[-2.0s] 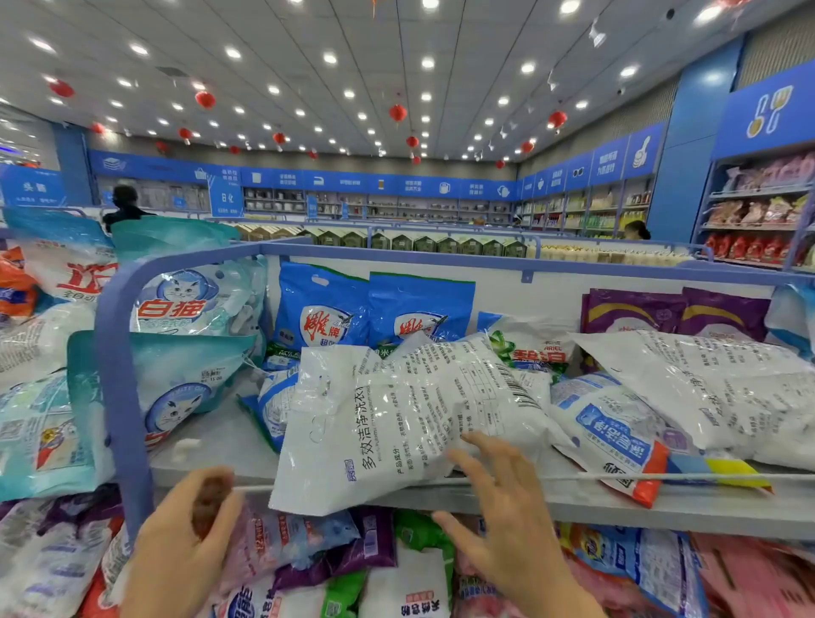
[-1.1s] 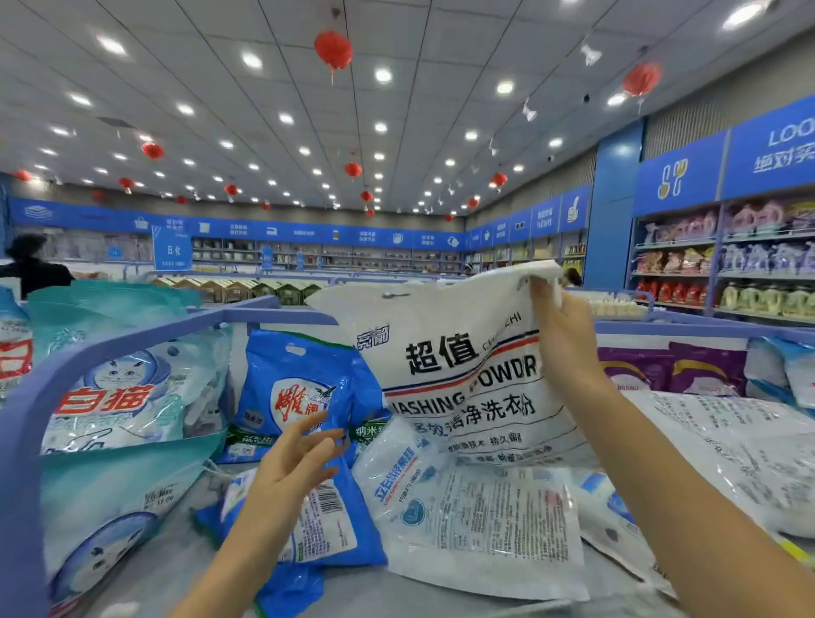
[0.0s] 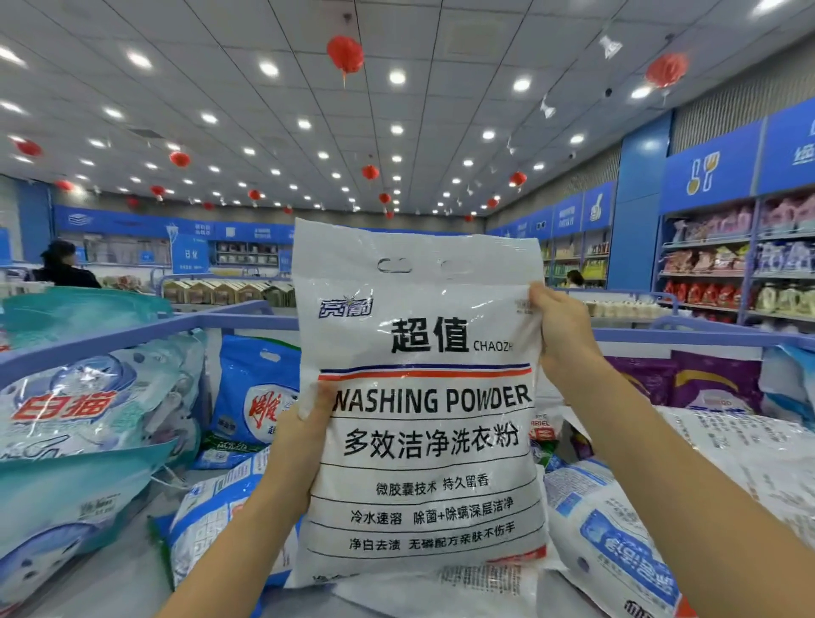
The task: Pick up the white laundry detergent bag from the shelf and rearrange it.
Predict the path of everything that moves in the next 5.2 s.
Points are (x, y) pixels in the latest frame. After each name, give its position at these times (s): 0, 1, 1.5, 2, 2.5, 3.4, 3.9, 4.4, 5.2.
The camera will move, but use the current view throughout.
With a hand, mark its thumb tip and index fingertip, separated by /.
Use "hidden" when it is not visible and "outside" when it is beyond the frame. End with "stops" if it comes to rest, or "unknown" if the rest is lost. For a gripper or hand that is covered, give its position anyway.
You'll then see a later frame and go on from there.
white washing powder bag: (423, 401) (456, 360) (725, 422) outside outside outside outside outside hidden
left hand: (326, 377)/(345, 391) (353, 472)/(378, 402) (635, 537)/(600, 465) outside outside outside outside outside unknown
right hand: (528, 284)/(512, 292) (378, 114)/(426, 140) outside unknown

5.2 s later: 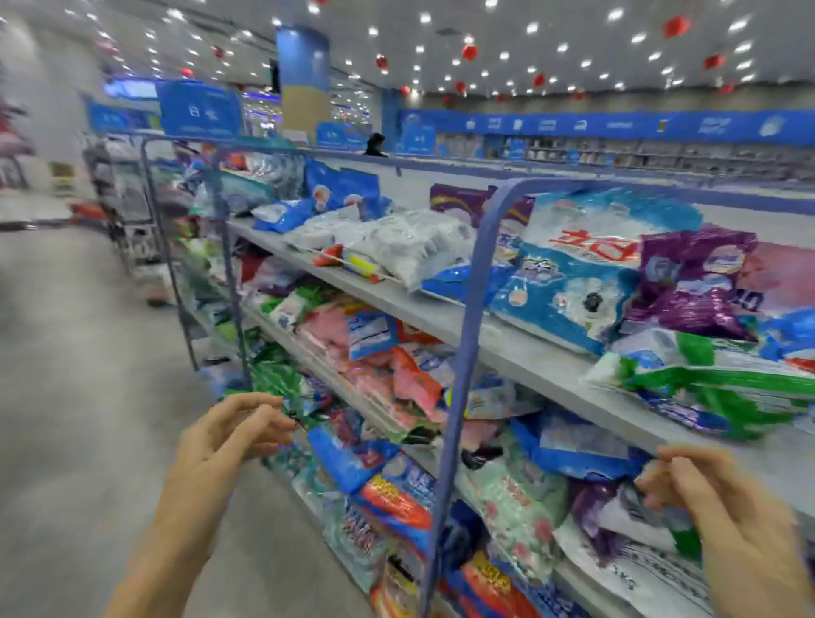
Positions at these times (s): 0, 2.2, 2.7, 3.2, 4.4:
white washing powder bag: (418, 245) (434, 244) hidden hidden (474, 274)
left hand: (266, 410)/(284, 409) (263, 239)/(263, 239) unknown
right hand: (668, 463)/(648, 466) (396, 187)/(385, 201) unknown

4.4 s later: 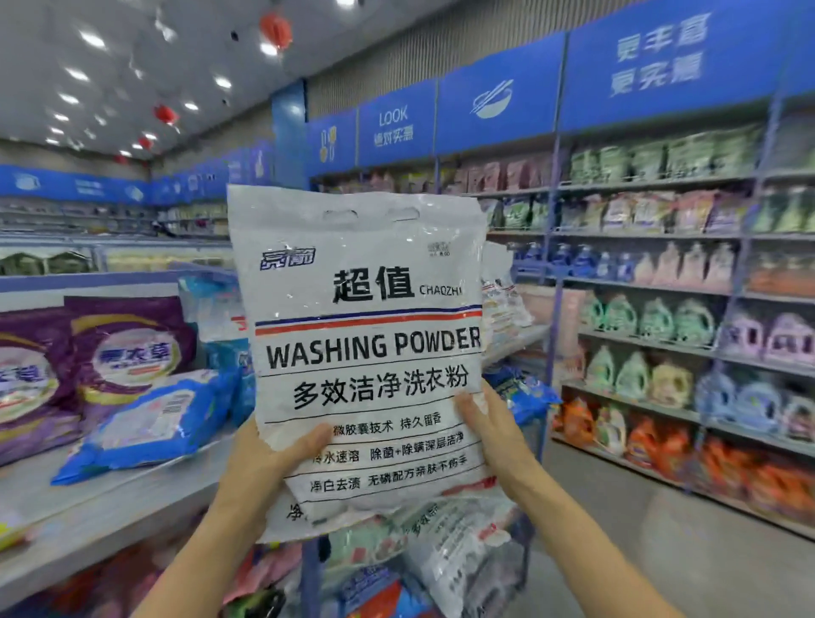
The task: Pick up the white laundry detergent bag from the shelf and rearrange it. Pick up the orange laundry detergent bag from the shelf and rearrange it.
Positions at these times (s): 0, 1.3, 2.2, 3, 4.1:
white washing powder bag: (369, 357) (447, 295) (436, 308) (431, 311) hidden
left hand: (336, 447)/(318, 401) (425, 299)/(430, 299) (454, 317)/(423, 307) (449, 323)/(425, 303) unknown
right hand: (452, 397)/(446, 376) (484, 296)/(471, 299) (451, 295)/(443, 294) (438, 290)/(441, 284) (336, 508)/(341, 539)

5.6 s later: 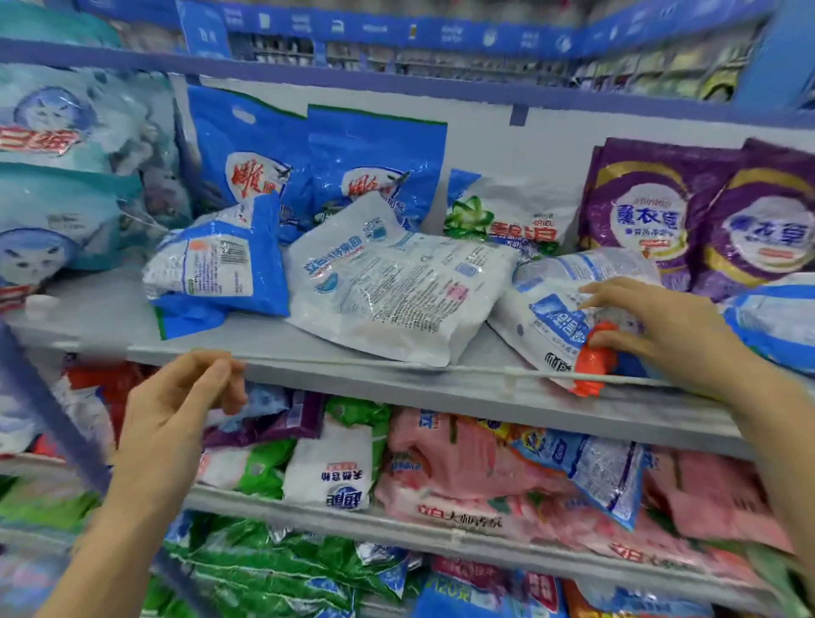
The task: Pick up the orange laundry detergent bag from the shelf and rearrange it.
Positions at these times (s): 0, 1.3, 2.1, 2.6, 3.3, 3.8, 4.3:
orange OMO detergent bag: (576, 315) (692, 244) (692, 231) (664, 259) (505, 163) hidden hidden
left hand: (222, 360)/(248, 370) (632, 212)/(557, 175) (623, 138)/(604, 166) (622, 300)/(567, 254) (438, 218)/(334, 177) unknown
right hand: (583, 340)/(581, 304) (780, 188)/(764, 196) outside/(810, 160) (769, 146)/(763, 165) outside unknown

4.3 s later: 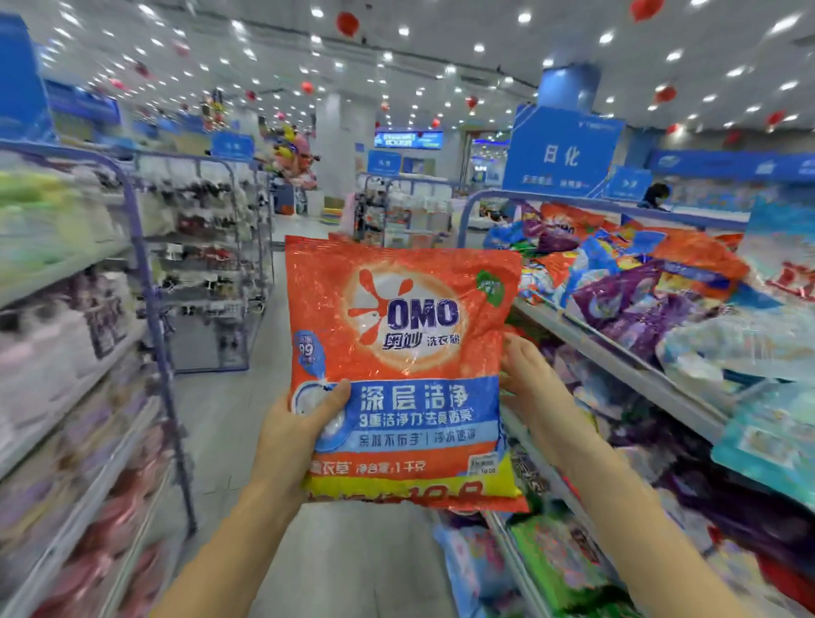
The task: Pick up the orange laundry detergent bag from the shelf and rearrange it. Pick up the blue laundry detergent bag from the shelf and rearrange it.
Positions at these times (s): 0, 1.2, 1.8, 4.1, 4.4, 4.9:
orange OMO detergent bag: (401, 372) (509, 200) (589, 165) hidden hidden hidden
left hand: (350, 390)/(340, 385) (482, 193)/(490, 193) (565, 163)/(564, 160) (535, 357)/(556, 389) (683, 476)/(675, 493) outside
right hand: (493, 338)/(484, 334) (520, 205)/(547, 205) (603, 170)/(626, 166) outside/(426, 610) outside unknown

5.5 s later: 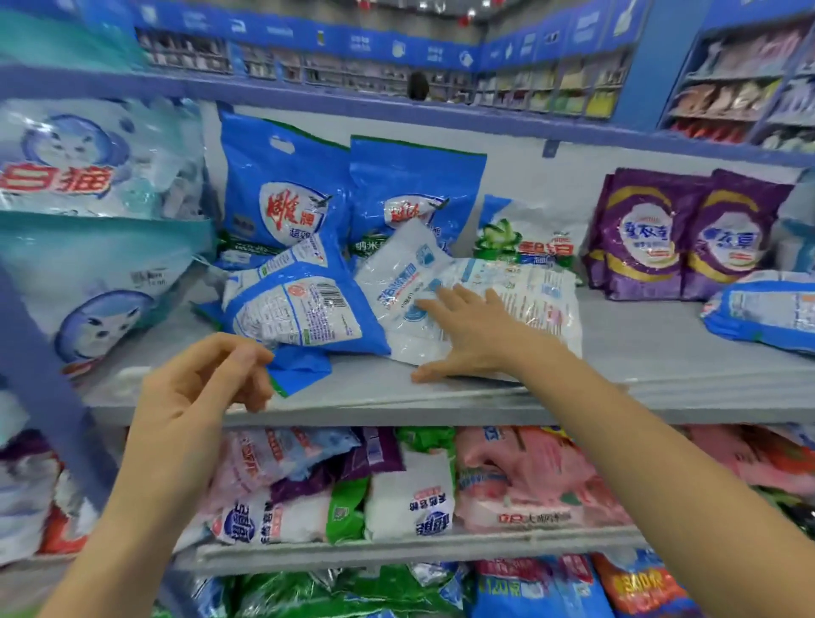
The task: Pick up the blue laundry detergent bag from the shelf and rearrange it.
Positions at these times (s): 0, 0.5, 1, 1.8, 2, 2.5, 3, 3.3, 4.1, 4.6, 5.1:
blue and white Liby detergent bag: (478, 306) (484, 289) (571, 247) (582, 235) (600, 230) (614, 228) (633, 214) outside outside outside outside
left hand: (252, 346)/(274, 358) (303, 332)/(317, 336) (350, 330)/(326, 333) (547, 200)/(510, 202) (560, 193)/(508, 196) (585, 236)/(533, 243) (582, 248)/(557, 232) (813, 218)/(756, 207) outside outside outside
right hand: (412, 372)/(418, 295) (449, 291)/(472, 289) (600, 202)/(600, 236) (645, 206)/(630, 184) (673, 177)/(670, 192) (697, 186)/(661, 193) (672, 245)/(686, 243) outside outside outside outside

